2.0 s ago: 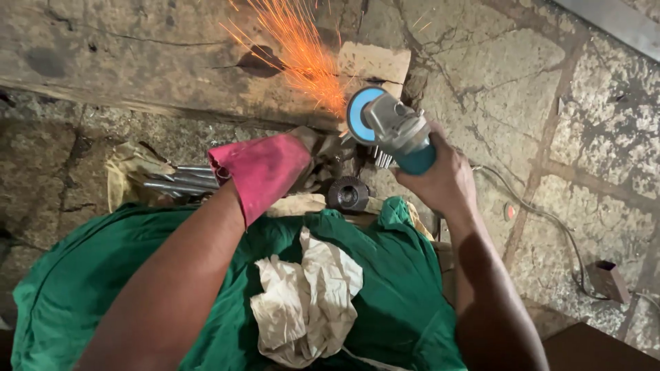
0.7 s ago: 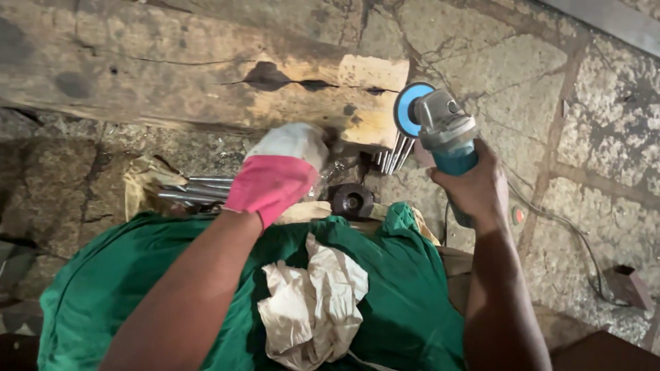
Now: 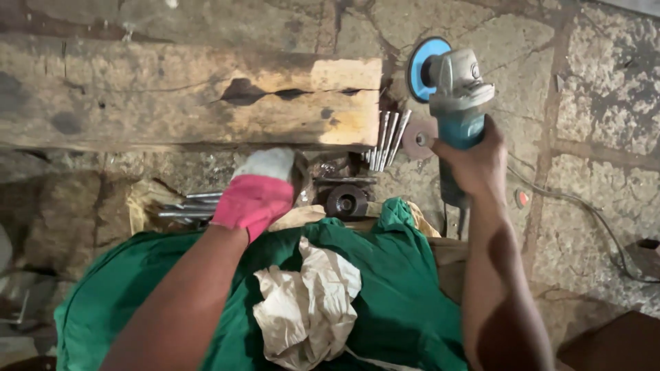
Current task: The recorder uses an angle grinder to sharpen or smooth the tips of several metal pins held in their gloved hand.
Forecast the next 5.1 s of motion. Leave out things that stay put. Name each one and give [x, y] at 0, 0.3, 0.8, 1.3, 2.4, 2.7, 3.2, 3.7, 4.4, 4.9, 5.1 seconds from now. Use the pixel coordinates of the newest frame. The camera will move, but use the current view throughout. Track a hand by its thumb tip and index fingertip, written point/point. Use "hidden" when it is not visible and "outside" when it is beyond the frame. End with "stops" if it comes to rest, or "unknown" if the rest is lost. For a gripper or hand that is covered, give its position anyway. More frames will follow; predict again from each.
teal angle grinder with blue disc: [458, 113] [480, 105] [488, 100] [497, 99] [506, 103] [497, 104] [488, 109] [452, 113] [398, 129] stops
steel pin: [343, 180] [354, 179] hidden hidden hidden [273, 105] [265, 122] [330, 148] [335, 144] [331, 148] [335, 152]
left hand: [287, 184]/[288, 177] [318, 184]/[312, 183] [347, 177]/[340, 172] [349, 176]/[344, 168] [340, 170]/[347, 173] [268, 110]/[264, 106] [255, 125]/[239, 113] [303, 161]/[298, 155] [307, 165]/[297, 147] [306, 163]/[303, 163] [292, 181]/[289, 185]
right hand: [433, 145]/[462, 120] [451, 131]/[469, 113] [457, 122]/[464, 111] [466, 121]/[472, 113] [471, 124]/[478, 116] [464, 127]/[474, 115] [456, 132]/[470, 119] [433, 152]/[459, 130] [396, 170]/[421, 136] [393, 171]/[416, 139] [391, 171]/[414, 134]

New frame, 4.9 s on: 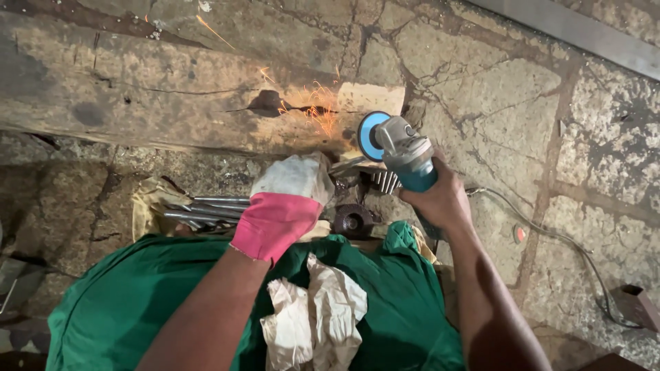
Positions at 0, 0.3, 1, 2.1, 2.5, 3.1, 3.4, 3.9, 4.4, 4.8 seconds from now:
teal angle grinder with blue disc: [405, 155] [405, 153] [404, 151] [398, 146] [397, 146] [389, 144] [387, 141] [391, 148] [392, 157] [402, 153]
steel pin: [346, 165] [344, 166] [334, 137] [343, 159] [344, 158] [337, 156] [334, 154] [334, 150] [334, 146] [341, 127]
left hand: [320, 178]/[316, 176] [298, 191]/[294, 195] [266, 168]/[262, 170] [308, 178]/[307, 157] [311, 184]/[312, 169] [306, 177]/[308, 172] [302, 175]/[307, 173] [287, 172]/[291, 175] [282, 171]/[288, 172] [295, 178]/[297, 174]
right hand: [401, 193]/[424, 163] [400, 193]/[424, 158] [406, 193]/[435, 150] [394, 187]/[423, 149] [394, 186]/[424, 149] [389, 183]/[418, 145] [383, 181]/[415, 144] [392, 188]/[422, 149] [398, 198]/[424, 158] [405, 196]/[434, 154]

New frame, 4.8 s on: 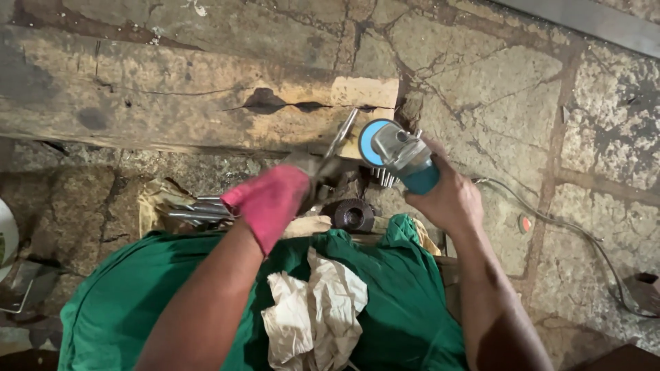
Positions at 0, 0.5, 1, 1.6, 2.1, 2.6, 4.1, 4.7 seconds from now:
teal angle grinder with blue disc: [403, 157] [418, 141] [397, 144] [394, 146] [398, 147] [404, 152] [428, 134] [429, 133]
steel pin: [341, 133] [345, 150] [338, 150] [336, 156] [340, 155] [341, 131] [325, 148] [331, 132]
left hand: [297, 184]/[299, 180] [310, 171]/[314, 156] [317, 166]/[312, 155] [290, 173]/[292, 174] [274, 176]/[282, 180] [275, 182]/[285, 186] [272, 149]/[287, 141] [303, 125]/[298, 127]
right hand: [407, 199]/[434, 157] [411, 181]/[441, 149] [397, 184]/[420, 148] [397, 186]/[424, 148] [405, 189]/[432, 148] [410, 194]/[434, 153] [423, 172]/[445, 146] [423, 173]/[448, 145]

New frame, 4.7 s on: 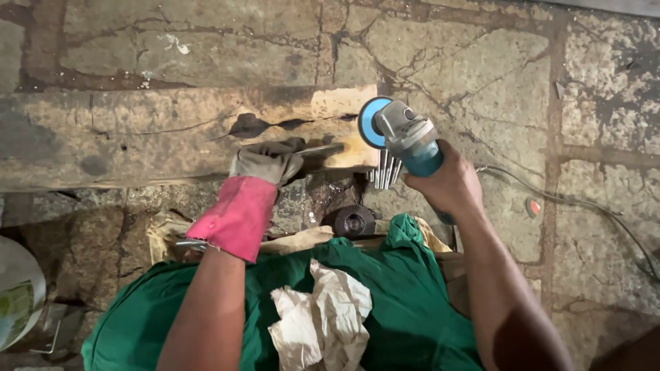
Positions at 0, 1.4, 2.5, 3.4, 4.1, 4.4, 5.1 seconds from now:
teal angle grinder with blue disc: [408, 139] [396, 151] [398, 154] [387, 157] [385, 160] [386, 157] [387, 163]
steel pin: [316, 150] [329, 148] [330, 158] [327, 162] [321, 155] [322, 153] [330, 141]
left hand: [287, 148]/[283, 150] [283, 170]/[282, 168] [305, 173]/[307, 168] [302, 185]/[301, 170] [298, 178]/[300, 175] [295, 177]/[297, 174] [288, 177]/[286, 176]
right hand: [408, 180]/[431, 149] [402, 192]/[426, 147] [403, 196]/[430, 154] [393, 197]/[418, 158] [393, 198]/[417, 157] [393, 196]/[415, 157] [397, 202]/[421, 157]

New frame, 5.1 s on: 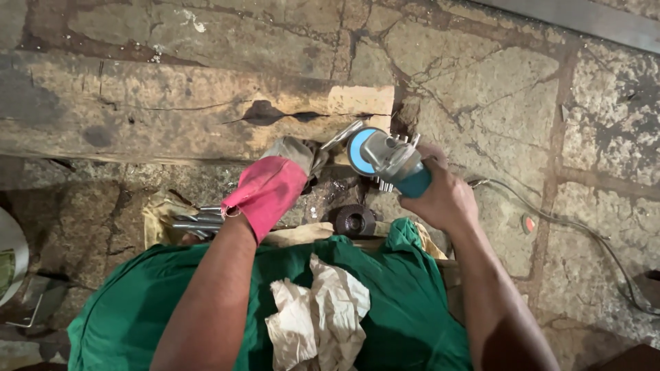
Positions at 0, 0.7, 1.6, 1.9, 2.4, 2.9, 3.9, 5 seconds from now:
teal angle grinder with blue disc: [394, 163] [400, 165] [396, 160] [394, 163] [407, 154] [411, 152] [396, 158] [398, 170]
steel pin: [341, 135] [331, 148] [329, 143] [332, 142] [330, 141] [336, 144] [332, 152] [333, 149]
left hand: [296, 168]/[294, 166] [302, 161]/[305, 158] [280, 163]/[284, 155] [283, 169]/[288, 164] [312, 155]/[306, 155] [300, 162]/[301, 156] [306, 161]/[315, 155] [310, 153]/[313, 153]
right hand: [401, 202]/[427, 160] [406, 205]/[434, 164] [401, 200]/[426, 162] [402, 201]/[425, 163] [409, 195]/[435, 155] [412, 192]/[436, 159] [400, 197]/[425, 158] [404, 209]/[427, 170]

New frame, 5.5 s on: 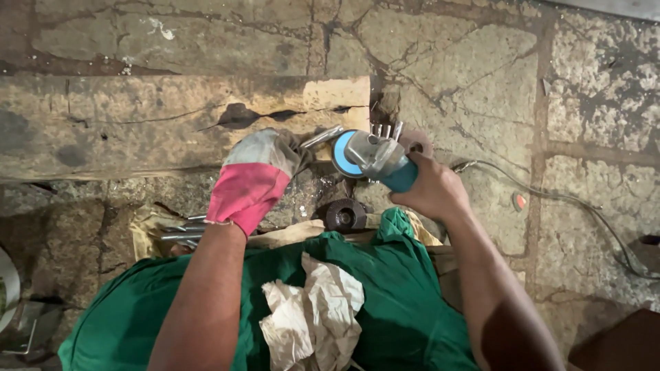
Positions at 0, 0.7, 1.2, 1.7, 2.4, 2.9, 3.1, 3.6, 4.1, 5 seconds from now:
teal angle grinder with blue disc: [379, 162] [383, 148] [378, 150] [376, 145] [392, 143] [379, 147] [377, 144] [378, 146] [378, 153] [369, 155]
steel pin: [321, 137] [319, 147] [314, 143] [314, 145] [321, 146] [315, 149] [317, 152] [316, 150] [319, 157] [312, 150]
left hand: [300, 155]/[298, 156] [299, 164]/[293, 158] [252, 152]/[278, 142] [295, 163]/[298, 157] [294, 156]/[296, 156] [293, 155]/[295, 156] [293, 158]/[294, 158] [295, 162]/[295, 163] [293, 160]/[298, 158] [293, 164]/[295, 147]
right hand: [394, 199]/[412, 153] [392, 189]/[414, 145] [389, 190]/[410, 149] [386, 186]/[408, 144] [397, 185]/[422, 143] [386, 187]/[409, 148] [383, 184]/[405, 147] [384, 188]/[407, 149] [385, 192]/[407, 152] [380, 195]/[402, 152]

